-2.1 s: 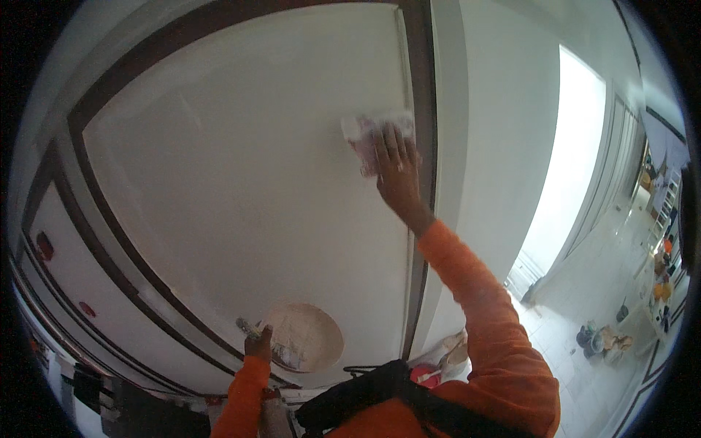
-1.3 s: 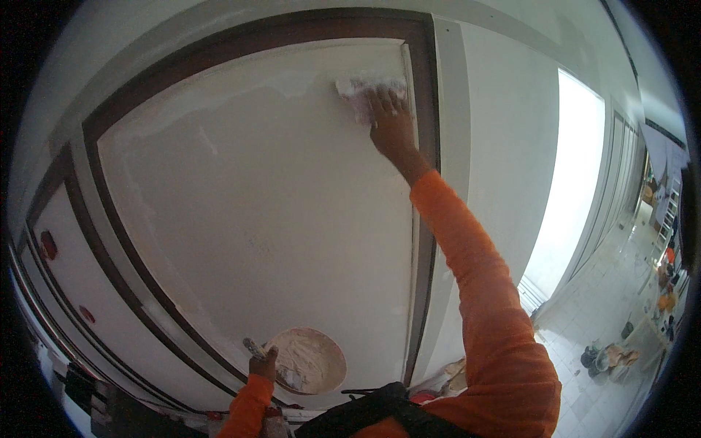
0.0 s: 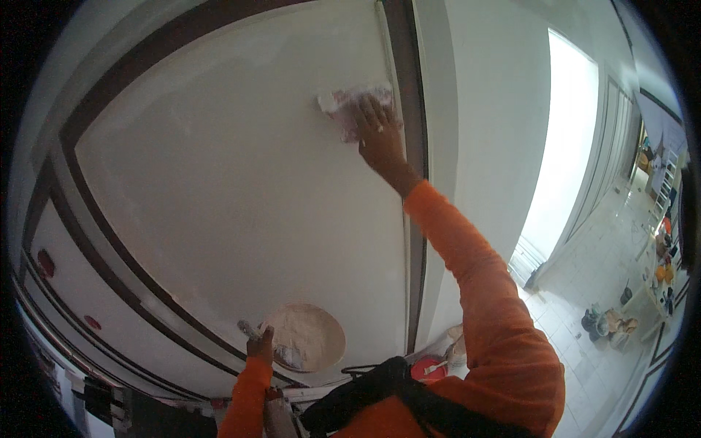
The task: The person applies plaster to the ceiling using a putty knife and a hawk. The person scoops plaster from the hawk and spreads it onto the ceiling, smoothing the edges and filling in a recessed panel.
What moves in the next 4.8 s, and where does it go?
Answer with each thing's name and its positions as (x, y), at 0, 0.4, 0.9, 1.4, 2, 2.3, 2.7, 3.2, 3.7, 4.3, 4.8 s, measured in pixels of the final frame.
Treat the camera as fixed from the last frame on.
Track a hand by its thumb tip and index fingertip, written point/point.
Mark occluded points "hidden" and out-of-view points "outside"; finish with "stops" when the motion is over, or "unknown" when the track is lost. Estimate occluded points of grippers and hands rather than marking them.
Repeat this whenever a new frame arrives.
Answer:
wide plaster-stained scraper blade: (354, 111) (374, 230) (395, 255) (394, 243) (404, 79) (398, 18) (419, 35) (373, 53) (435, 68) (342, 33) (358, 93)
left hand: (269, 325)/(264, 329) (271, 330)/(260, 333) (268, 332)/(262, 332) (263, 329)/(265, 350) (268, 330)/(265, 336) (264, 335)/(265, 335) (268, 337)/(266, 342) (267, 330)/(267, 331) (275, 336)/(270, 330) (267, 330)/(263, 331) (271, 328)/(268, 328)
right hand: (365, 133)/(355, 104) (383, 249)/(376, 227) (411, 264)/(405, 258) (407, 253)/(402, 244) (419, 106)/(401, 91) (414, 44)/(394, 26) (429, 59)/(406, 45) (401, 69)/(373, 64) (454, 92)/(432, 75) (361, 54)/(337, 32) (372, 107)/(357, 83)

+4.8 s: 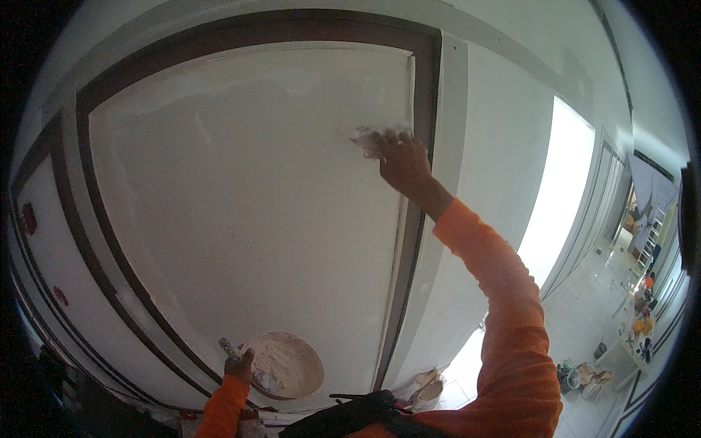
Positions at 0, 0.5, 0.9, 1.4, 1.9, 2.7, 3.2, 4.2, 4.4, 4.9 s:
wide plaster-stained scraper blade: (379, 141) (377, 80) (373, 93) (370, 79) (370, 84) (370, 97) (373, 80) (365, 134) (368, 104) (374, 91)
right hand: (389, 157)/(380, 131) (376, 112)/(377, 78) (372, 118)/(374, 89) (372, 106)/(365, 73) (372, 108)/(364, 80) (373, 118)/(364, 92) (377, 105)/(366, 76) (369, 158)/(358, 129) (371, 131)/(362, 103) (375, 114)/(364, 86)

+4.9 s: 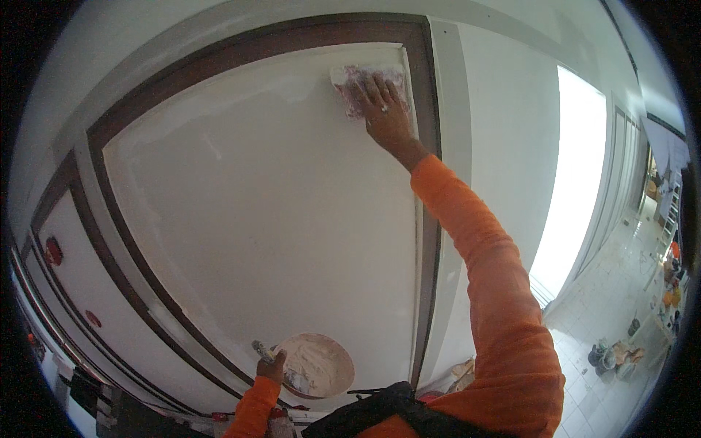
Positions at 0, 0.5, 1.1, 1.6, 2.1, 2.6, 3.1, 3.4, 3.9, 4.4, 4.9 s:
wide plaster-stained scraper blade: (367, 89) (379, 213) (362, 296) (319, 340) (331, 354) (323, 367) (329, 370) (342, 364) (369, 310) (393, 169) (363, 228)
small putty knife with handle: (278, 366) (275, 367) (272, 359) (276, 354) (282, 352) (278, 353) (277, 353) (272, 354) (271, 365) stops
right hand: (372, 111)/(355, 86) (383, 229)/(372, 208) (382, 290)/(371, 280) (330, 342)/(317, 341) (339, 353)/(338, 350) (332, 360)/(332, 358) (337, 363)/(338, 362) (329, 371)/(334, 364) (377, 286)/(368, 291) (380, 185)/(396, 155) (355, 242)/(365, 213)

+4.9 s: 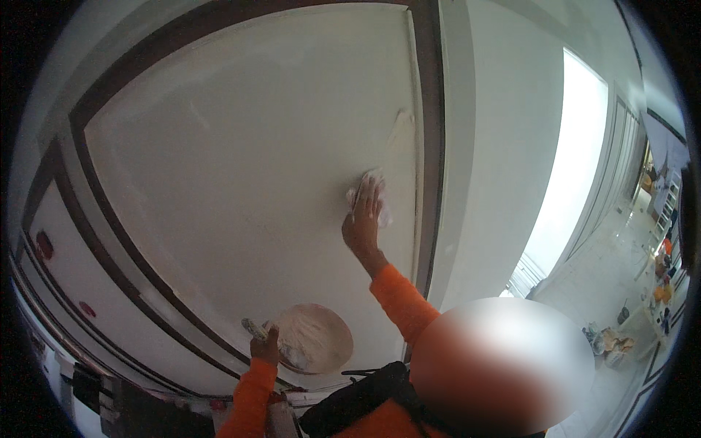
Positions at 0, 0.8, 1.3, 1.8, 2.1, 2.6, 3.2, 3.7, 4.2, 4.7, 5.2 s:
wide plaster-stained scraper blade: (369, 197) (383, 101) (399, 134) (399, 102) (389, 148) (392, 207) (392, 15) (416, 86) (393, 63) (372, 80) (379, 53)
right hand: (360, 212)/(372, 182) (364, 89)/(385, 85) (384, 146)/(401, 119) (373, 113)/(395, 81) (362, 153)/(374, 127) (401, 190)/(402, 186) (354, 25)/(373, 17) (388, 96)/(398, 61) (367, 54)/(396, 35) (369, 108)/(362, 76) (383, 79)/(368, 55)

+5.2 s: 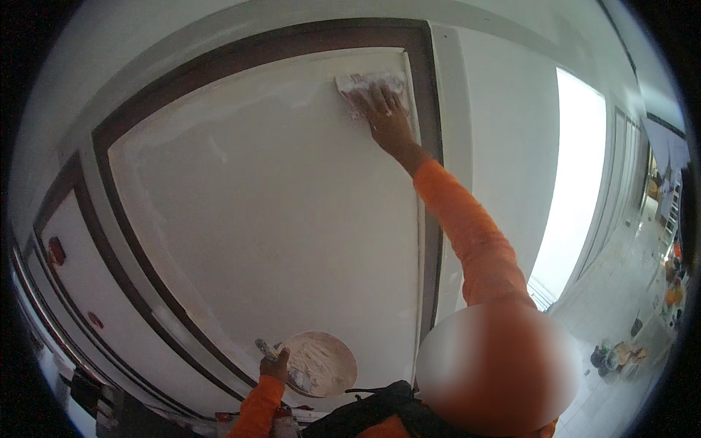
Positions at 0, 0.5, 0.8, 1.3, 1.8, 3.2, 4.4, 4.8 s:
wide plaster-stained scraper blade: (369, 93) (371, 84) (368, 141) (363, 90) (386, 223) (404, 249) (384, 248) (402, 268)
left hand: (286, 350)/(282, 345) (288, 349)/(281, 352) (284, 352)/(280, 351) (285, 351)/(280, 349) (284, 354)/(276, 355) (275, 355)/(269, 359) (277, 352)/(272, 355) (274, 354)/(274, 353)
right hand: (374, 118)/(359, 96) (379, 109)/(363, 84) (375, 155)/(359, 132) (369, 111)/(356, 84) (391, 245)/(381, 223) (387, 259)/(403, 243) (394, 224)/(392, 223) (391, 280)/(403, 256)

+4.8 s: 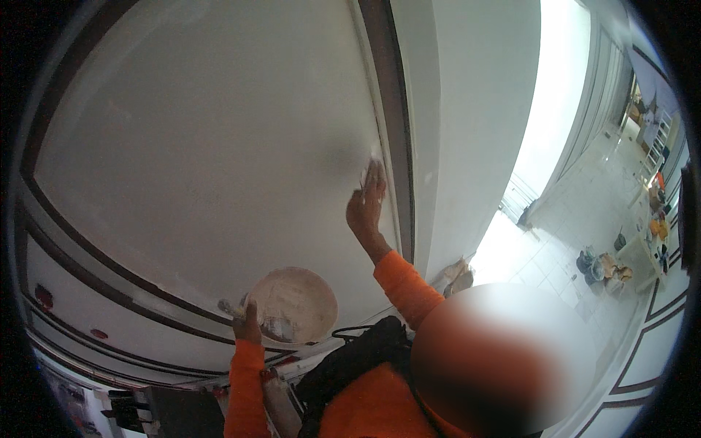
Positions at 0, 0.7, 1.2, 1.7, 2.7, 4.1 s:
wide plaster-stained scraper blade: (370, 173) (326, 229) (357, 178) (332, 201) (311, 293) (335, 257)
small putty knife with handle: (253, 318) (254, 322) (256, 318) (256, 311) (256, 301) (250, 321)
left hand: (250, 303)/(251, 299) (253, 305)/(250, 301) (253, 300)/(252, 298) (255, 298)/(249, 298) (260, 291)/(258, 290) (248, 295)/(251, 298)
right hand: (358, 189)/(368, 159) (339, 246)/(337, 227) (366, 155)/(366, 154) (353, 183)/(337, 183) (321, 289)/(310, 293) (347, 236)/(337, 239)

